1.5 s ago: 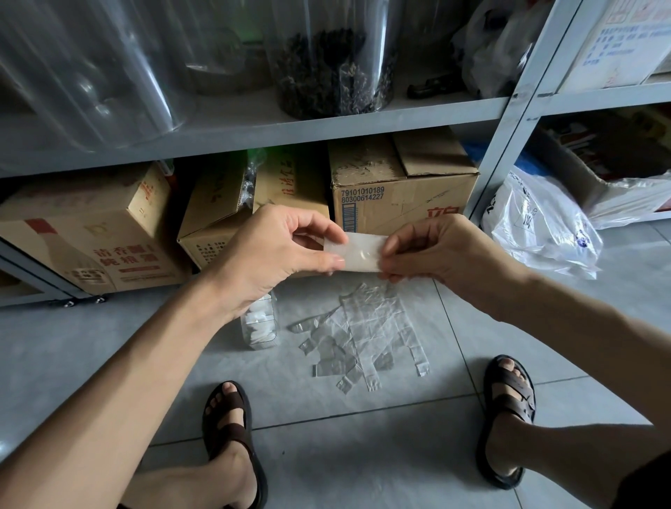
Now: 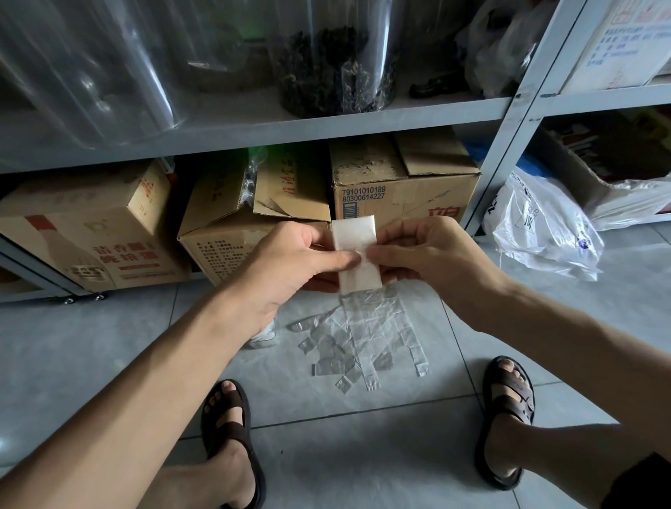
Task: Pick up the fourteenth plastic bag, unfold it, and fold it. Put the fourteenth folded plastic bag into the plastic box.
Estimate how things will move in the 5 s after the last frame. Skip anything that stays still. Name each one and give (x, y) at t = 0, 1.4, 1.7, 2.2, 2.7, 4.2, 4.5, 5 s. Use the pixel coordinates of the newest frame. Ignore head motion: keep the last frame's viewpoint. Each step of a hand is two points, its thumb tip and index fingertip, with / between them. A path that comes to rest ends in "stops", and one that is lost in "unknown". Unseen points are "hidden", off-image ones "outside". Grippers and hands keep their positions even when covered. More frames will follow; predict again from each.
translucent plastic bag: (356, 253) (367, 263) (368, 265) (343, 269) (275, 271) (247, 296) stops
left hand: (363, 262)/(357, 248) (352, 238)/(362, 251) (361, 265)/(361, 257) (340, 274)/(340, 259) (276, 286)/(277, 263) (239, 308)/(238, 309) stops
right hand: (371, 258)/(369, 254) (386, 255)/(379, 257) (386, 257)/(376, 259) (345, 277)/(352, 264) (287, 280)/(288, 274) (266, 288)/(254, 290) (258, 293)/(254, 297) (257, 290)/(256, 293)

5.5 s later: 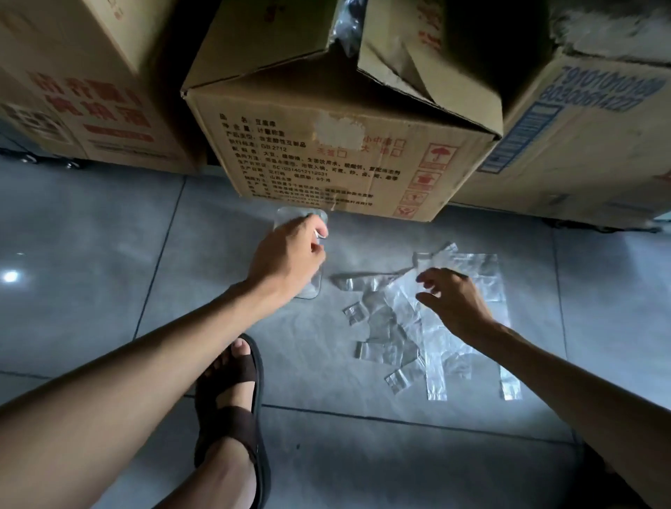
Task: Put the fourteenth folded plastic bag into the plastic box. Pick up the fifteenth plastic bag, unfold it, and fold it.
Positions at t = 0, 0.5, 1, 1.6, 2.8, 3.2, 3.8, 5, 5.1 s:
left hand: (315, 242)/(322, 230) (393, 326)/(391, 317) (400, 325)/(398, 319) (388, 340)/(394, 312) unknown
right hand: (421, 295)/(418, 282) (470, 335)/(468, 333) (489, 310)/(509, 302) (499, 289)/(500, 290) unknown

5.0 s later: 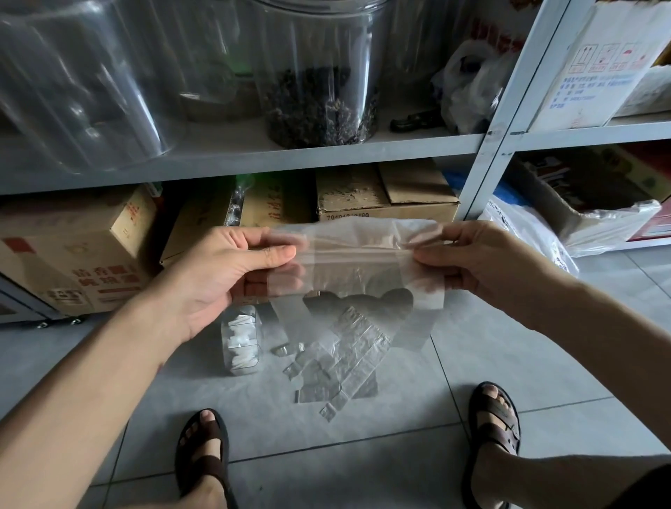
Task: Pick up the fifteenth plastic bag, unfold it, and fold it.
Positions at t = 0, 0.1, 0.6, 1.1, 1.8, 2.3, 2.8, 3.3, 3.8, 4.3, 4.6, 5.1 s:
translucent plastic bag: (356, 260) (356, 257) (362, 225) (375, 244) (356, 285) (345, 270) (341, 273) (356, 295) (356, 309) (355, 310) (355, 308) (355, 328)
left hand: (293, 260)/(306, 251) (289, 259)/(305, 247) (267, 263)/(298, 262) (262, 258)/(309, 251) (284, 245)/(308, 255) (302, 245)/(301, 238) (317, 256)/(314, 253) (337, 284)/(321, 224) (347, 297)/(347, 292) (342, 303)/(347, 261) (344, 303)/(360, 284) (349, 315)/(364, 301)
right hand: (420, 259)/(403, 256) (421, 252)/(407, 250) (419, 251)/(406, 244) (444, 253)/(430, 250) (444, 253)/(418, 265) (436, 243)/(428, 239) (375, 246)/(374, 246) (369, 260)/(368, 262) (381, 274)/(380, 271) (383, 270)/(379, 267) (379, 269)/(374, 264) (373, 269)/(368, 262)

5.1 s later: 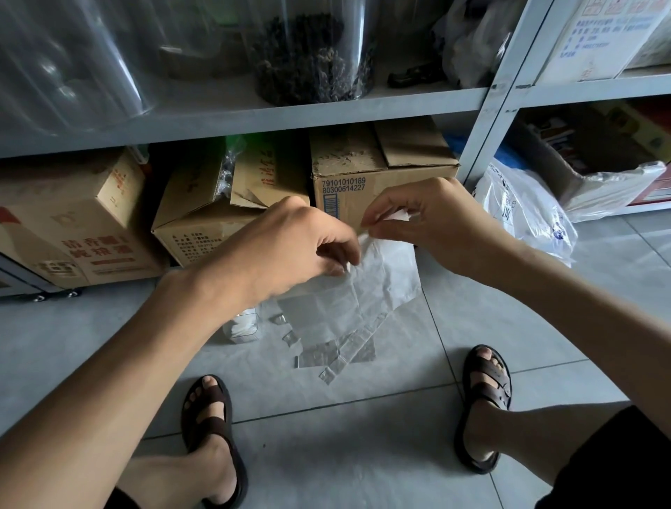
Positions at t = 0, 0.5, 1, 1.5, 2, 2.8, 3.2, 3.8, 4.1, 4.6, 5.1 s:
translucent plastic bag: (351, 289) (301, 276) (304, 261) (304, 281) (313, 284) (313, 269) (317, 270) (309, 261) (303, 265) (330, 282) (337, 270)
left hand: (345, 275)/(360, 261) (310, 236)/(321, 228) (297, 226)/(302, 216) (304, 244)/(318, 231) (322, 244)/(330, 236) (334, 243)/(337, 223) (333, 223)/(333, 223) (313, 195)/(315, 196) (306, 191)/(307, 194) (341, 229)/(336, 219) (319, 231)/(319, 221)
right hand: (369, 228)/(365, 220) (348, 281)/(335, 291) (344, 290)/(333, 273) (317, 251)/(329, 229) (315, 250)/(323, 248) (325, 245)/(331, 241) (335, 252)/(332, 244) (351, 277)/(346, 271) (372, 290)/(350, 276) (338, 248)/(330, 258) (344, 247)/(336, 254)

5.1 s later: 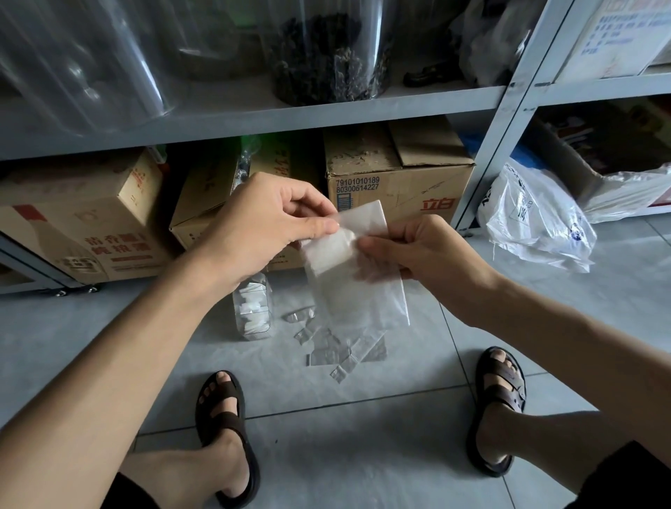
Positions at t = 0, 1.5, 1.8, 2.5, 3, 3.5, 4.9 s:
translucent plastic bag: (354, 268) (358, 230) (357, 232) (355, 231) (358, 227) (360, 248) (355, 270)
left hand: (338, 229)/(338, 219) (334, 216)/(352, 240) (334, 229)/(343, 229) (327, 231)/(328, 225) (316, 230)/(329, 218) (309, 228)/(334, 226) (345, 261)/(352, 237)
right hand: (362, 245)/(354, 253) (382, 231)/(373, 229) (381, 233)/(371, 229) (390, 232)/(387, 225) (395, 228)/(395, 225) (397, 229)/(391, 230) (366, 275)/(360, 243)

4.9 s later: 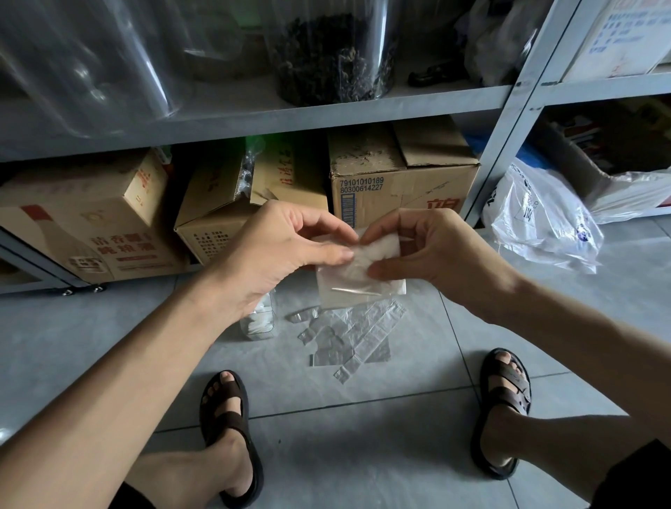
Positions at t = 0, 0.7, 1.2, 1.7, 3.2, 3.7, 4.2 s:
translucent plastic bag: (360, 271) (362, 238) (367, 228) (347, 249) (364, 248) (366, 249) (368, 252)
left hand: (350, 262)/(357, 238) (335, 241)/(338, 225) (325, 245)/(327, 231) (339, 252)/(337, 247) (324, 243)/(346, 244) (349, 254)/(353, 247) (347, 264)/(350, 248)
right hand: (371, 277)/(365, 244) (374, 246)/(368, 219) (377, 250)/(373, 236) (364, 265)/(358, 244) (383, 240)/(381, 240) (391, 244)/(381, 244) (385, 231)/(372, 245)

